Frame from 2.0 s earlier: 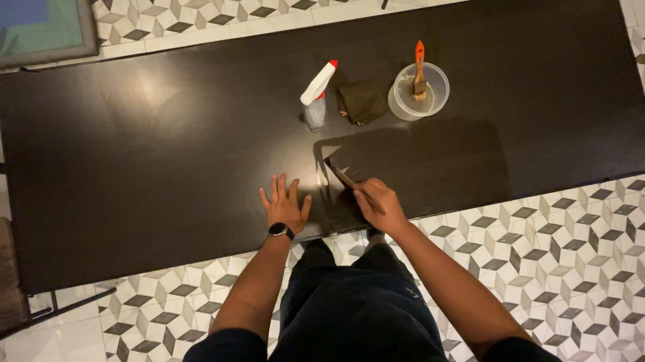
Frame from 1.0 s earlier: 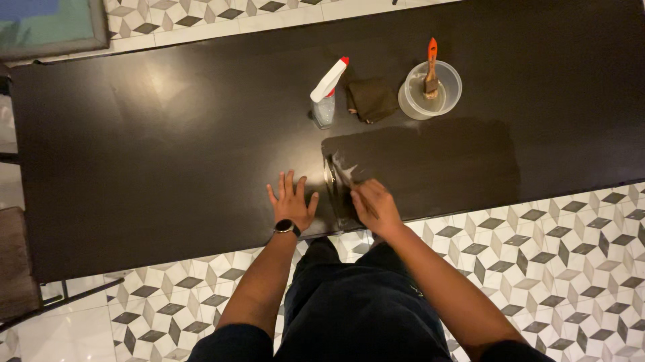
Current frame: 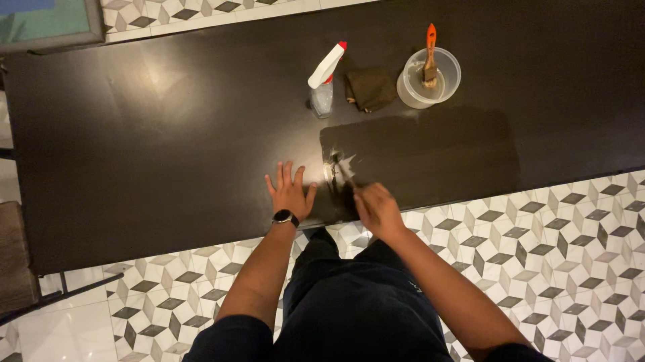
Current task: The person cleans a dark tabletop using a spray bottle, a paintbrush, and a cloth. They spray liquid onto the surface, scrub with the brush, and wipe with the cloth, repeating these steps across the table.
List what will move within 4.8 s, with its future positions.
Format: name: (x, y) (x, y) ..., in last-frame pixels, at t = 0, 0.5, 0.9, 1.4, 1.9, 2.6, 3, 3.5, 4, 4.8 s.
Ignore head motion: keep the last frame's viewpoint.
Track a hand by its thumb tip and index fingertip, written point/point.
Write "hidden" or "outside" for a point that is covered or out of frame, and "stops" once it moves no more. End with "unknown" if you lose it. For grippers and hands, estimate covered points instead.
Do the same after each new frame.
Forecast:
thin wooden brush with black bristles: (354, 185) (366, 188) (376, 183) (357, 199) (363, 224) (367, 246) (371, 251) (399, 248) (401, 252) (374, 251)
left hand: (314, 184)/(301, 167) (313, 183)/(301, 167) (314, 183)/(301, 166) (314, 182)/(301, 166) (313, 183)/(301, 167) (313, 187)/(302, 167) (316, 195)/(304, 174) stops
right hand: (356, 197)/(355, 192) (367, 197)/(367, 193) (375, 195)/(377, 192) (361, 208)/(360, 203) (364, 233)/(364, 231) (370, 255)/(371, 254) (373, 259)/(372, 255) (399, 256)/(399, 253) (400, 259)/(401, 261) (377, 260)/(374, 255)

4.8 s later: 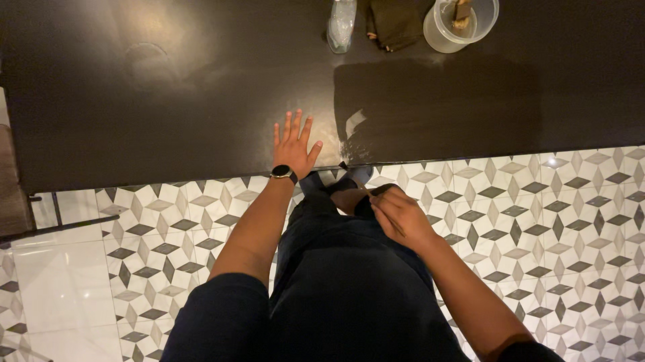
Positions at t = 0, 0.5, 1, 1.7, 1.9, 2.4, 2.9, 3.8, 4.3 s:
thin wooden brush with black bristles: (372, 198) (368, 172) (387, 153) (377, 164) (391, 164) (401, 167) (394, 165) (395, 166) (395, 158)
left hand: (319, 142)/(309, 117) (321, 142)/(309, 116) (322, 142)/(310, 116) (323, 141)/(311, 115) (324, 141)/(312, 114) (325, 145)/(313, 117) (322, 154)/(310, 131) stops
right hand: (374, 208)/(371, 202) (373, 184)/(371, 178) (384, 164)/(385, 161) (382, 172)/(382, 169) (390, 174)/(391, 173) (405, 175)/(403, 167) (401, 173)/(396, 166) (403, 170)/(398, 165) (403, 163)/(397, 158)

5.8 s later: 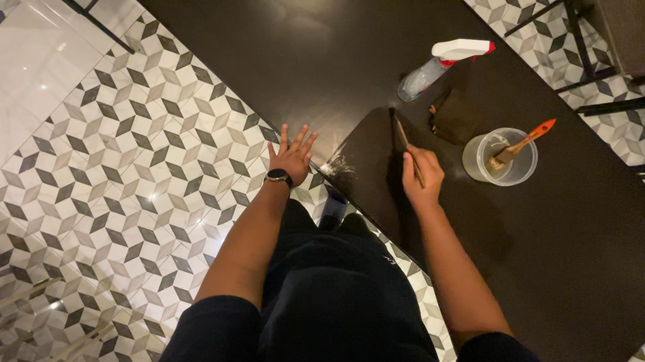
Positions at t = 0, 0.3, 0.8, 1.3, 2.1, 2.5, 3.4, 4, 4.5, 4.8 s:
thin wooden brush with black bristles: (407, 146) (401, 143) (378, 163) (374, 181) (358, 192) (356, 197) (368, 182) (393, 152) (404, 147) (410, 149)
right hand: (408, 154)/(410, 148) (401, 151)/(403, 145) (378, 174)/(380, 167) (374, 192)/(375, 185) (362, 200)/(361, 194) (358, 205)/(357, 199) (371, 191)/(370, 185) (397, 159)/(396, 153) (406, 155)/(407, 149) (412, 155)/(414, 150)

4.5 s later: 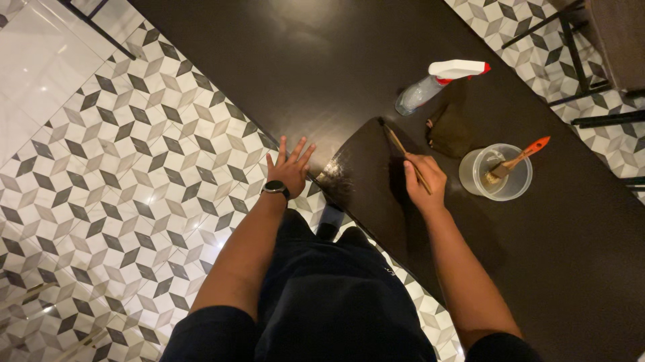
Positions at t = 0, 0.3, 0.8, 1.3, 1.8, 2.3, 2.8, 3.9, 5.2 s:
thin wooden brush with black bristles: (405, 154) (411, 155) (408, 154) (364, 184) (353, 202) (346, 208) (347, 207) (351, 204) (376, 174)
right hand: (407, 161)/(408, 155) (413, 162)/(414, 157) (410, 160)/(411, 155) (368, 194)/(366, 187) (357, 212)/(355, 205) (351, 216)/(350, 210) (352, 216)/(350, 210) (355, 212)/(353, 206) (380, 182)/(379, 178)

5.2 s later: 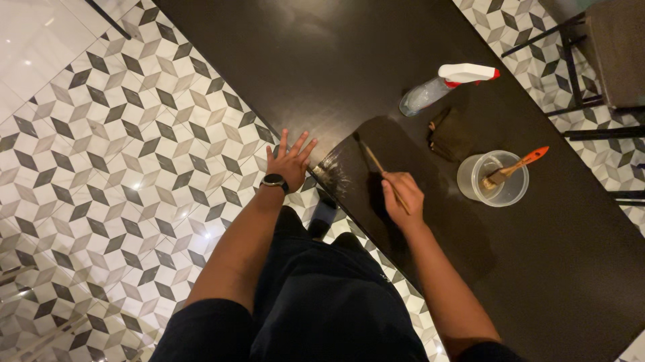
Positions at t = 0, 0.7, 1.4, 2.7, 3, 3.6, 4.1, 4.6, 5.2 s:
thin wooden brush with black bristles: (382, 171) (442, 203) (449, 218) (409, 256) (386, 277) (414, 238) (443, 229) (414, 202) (417, 187)
left hand: (307, 161)/(315, 140) (316, 156)/(324, 133) (322, 151)/(330, 140) (316, 145)/(327, 134) (318, 143)/(329, 131) (316, 144)/(327, 132) (316, 149)/(325, 138) (316, 166)/(314, 139) (313, 174)/(313, 147)
right hand: (385, 180)/(385, 175) (444, 211)/(446, 207) (449, 223)/(453, 221) (403, 260)/(407, 257) (376, 281)/(380, 279) (409, 242)/(415, 240) (437, 230)/(442, 228) (414, 205)/(419, 199) (418, 188)/(417, 190)

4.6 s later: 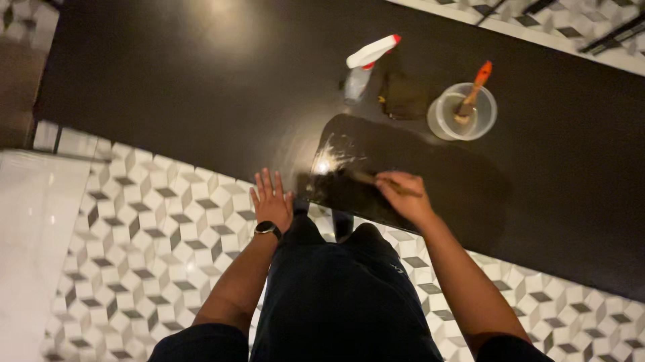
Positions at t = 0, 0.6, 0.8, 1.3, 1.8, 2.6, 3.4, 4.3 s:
thin wooden brush with black bristles: (377, 181) (374, 166) (351, 201) (350, 205) (340, 210) (318, 178) (317, 168) (326, 159)
spray bottle with white and red head: (363, 69) (363, 69) (363, 69) (363, 69) (363, 69) (363, 69) (397, 82) (398, 160)
left hand: (290, 192)/(276, 171) (292, 201)/(278, 178) (291, 200)/(277, 178) (289, 200)/(276, 177) (289, 197)/(279, 173) (326, 182)/(323, 178) (324, 170)/(326, 167) (331, 163)/(335, 153)
right hand: (379, 183)/(380, 176) (375, 167)/(376, 169) (357, 205)/(357, 202) (351, 212)/(349, 205) (340, 213)/(340, 210) (357, 154)/(370, 129) (392, 87)/(427, 60) (391, 151)/(406, 134)

